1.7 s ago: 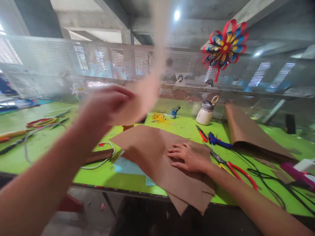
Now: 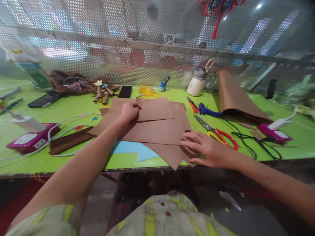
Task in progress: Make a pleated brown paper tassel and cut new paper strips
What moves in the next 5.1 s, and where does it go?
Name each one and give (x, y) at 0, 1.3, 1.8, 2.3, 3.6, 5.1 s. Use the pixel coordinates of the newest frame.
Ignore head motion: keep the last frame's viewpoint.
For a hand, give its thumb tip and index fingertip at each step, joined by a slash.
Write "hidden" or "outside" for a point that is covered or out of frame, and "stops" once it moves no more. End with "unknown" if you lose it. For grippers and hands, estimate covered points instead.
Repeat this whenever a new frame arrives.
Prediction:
small brown paper sheet: (144, 109) (146, 111) (145, 112) (145, 116) (143, 123) (143, 123)
stack of large brown paper sheets: (157, 133) (152, 130) (153, 131) (157, 138) stops
pleated brown paper bundle with yellow string: (73, 140) (73, 140) (73, 140) (73, 140) (77, 142) (158, 109)
left hand: (137, 111)/(141, 110) (137, 111)/(141, 111) (137, 113)/(142, 113) (140, 118)/(145, 119) (78, 146)/(79, 133) (157, 116)/(157, 117)
right hand: (193, 161)/(182, 146) (182, 138)/(176, 135) (184, 140)/(182, 144) (164, 122)/(160, 120) (158, 146)/(151, 137) (156, 144)/(151, 139)

